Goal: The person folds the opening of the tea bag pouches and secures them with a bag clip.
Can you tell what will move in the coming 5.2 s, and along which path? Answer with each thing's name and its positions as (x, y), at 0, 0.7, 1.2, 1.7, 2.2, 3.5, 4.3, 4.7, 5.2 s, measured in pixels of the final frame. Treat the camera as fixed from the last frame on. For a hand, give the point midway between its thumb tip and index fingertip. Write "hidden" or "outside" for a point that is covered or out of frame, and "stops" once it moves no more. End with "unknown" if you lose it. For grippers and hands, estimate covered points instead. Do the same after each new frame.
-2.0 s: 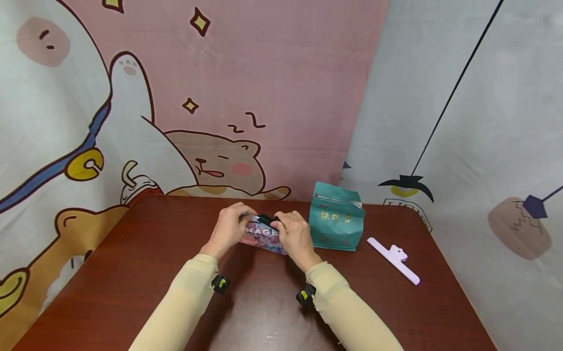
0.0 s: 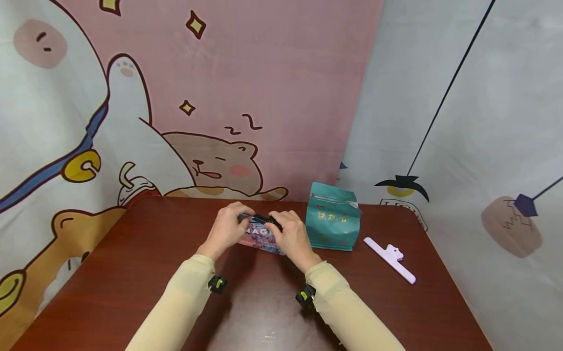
left hand: (258, 217) (264, 213) (278, 209) (288, 208) (297, 208) (328, 204) (341, 199) (349, 195) (356, 194)
right hand: (273, 220) (285, 218) (306, 220) (324, 220) (339, 220) (365, 210) (362, 208) stops

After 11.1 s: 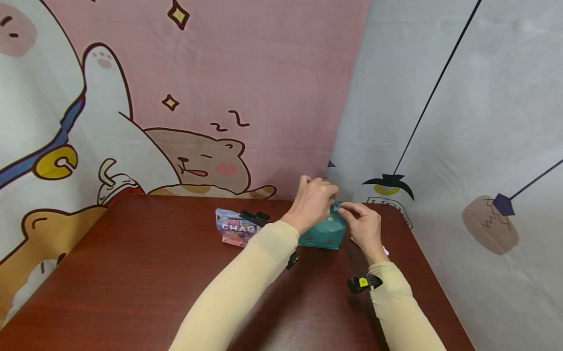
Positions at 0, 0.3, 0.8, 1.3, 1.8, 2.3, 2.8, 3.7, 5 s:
right hand: (346, 207) (350, 208) (348, 209) (348, 208) (343, 205) (342, 205) (343, 205) (360, 215) (384, 238)

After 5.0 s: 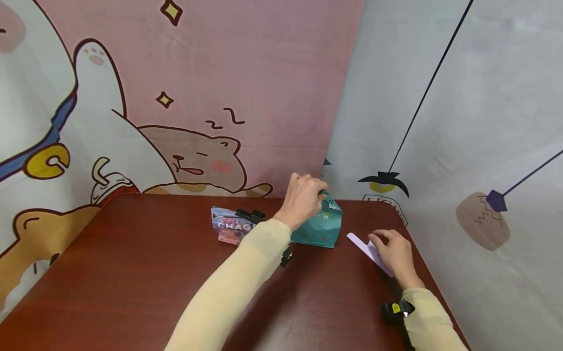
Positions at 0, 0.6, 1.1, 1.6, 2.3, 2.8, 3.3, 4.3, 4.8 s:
lilac bag clip: (373, 253) (374, 252) (374, 252) (375, 252) (372, 251) (371, 247) (371, 245) (371, 239) (372, 235)

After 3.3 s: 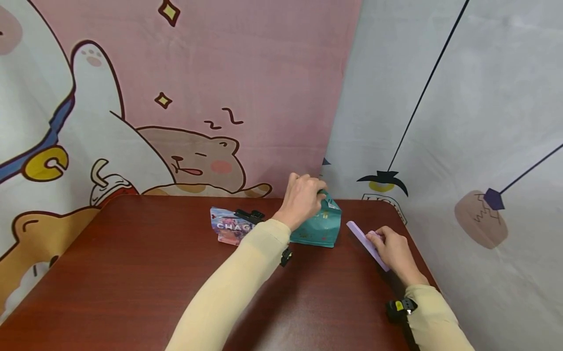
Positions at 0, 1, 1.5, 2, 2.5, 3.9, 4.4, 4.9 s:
lilac bag clip: (369, 245) (368, 239) (367, 235) (365, 231) (363, 227) (357, 222) (354, 220) (353, 218)
right hand: (379, 237) (380, 232) (379, 228) (380, 224) (377, 221) (369, 215) stops

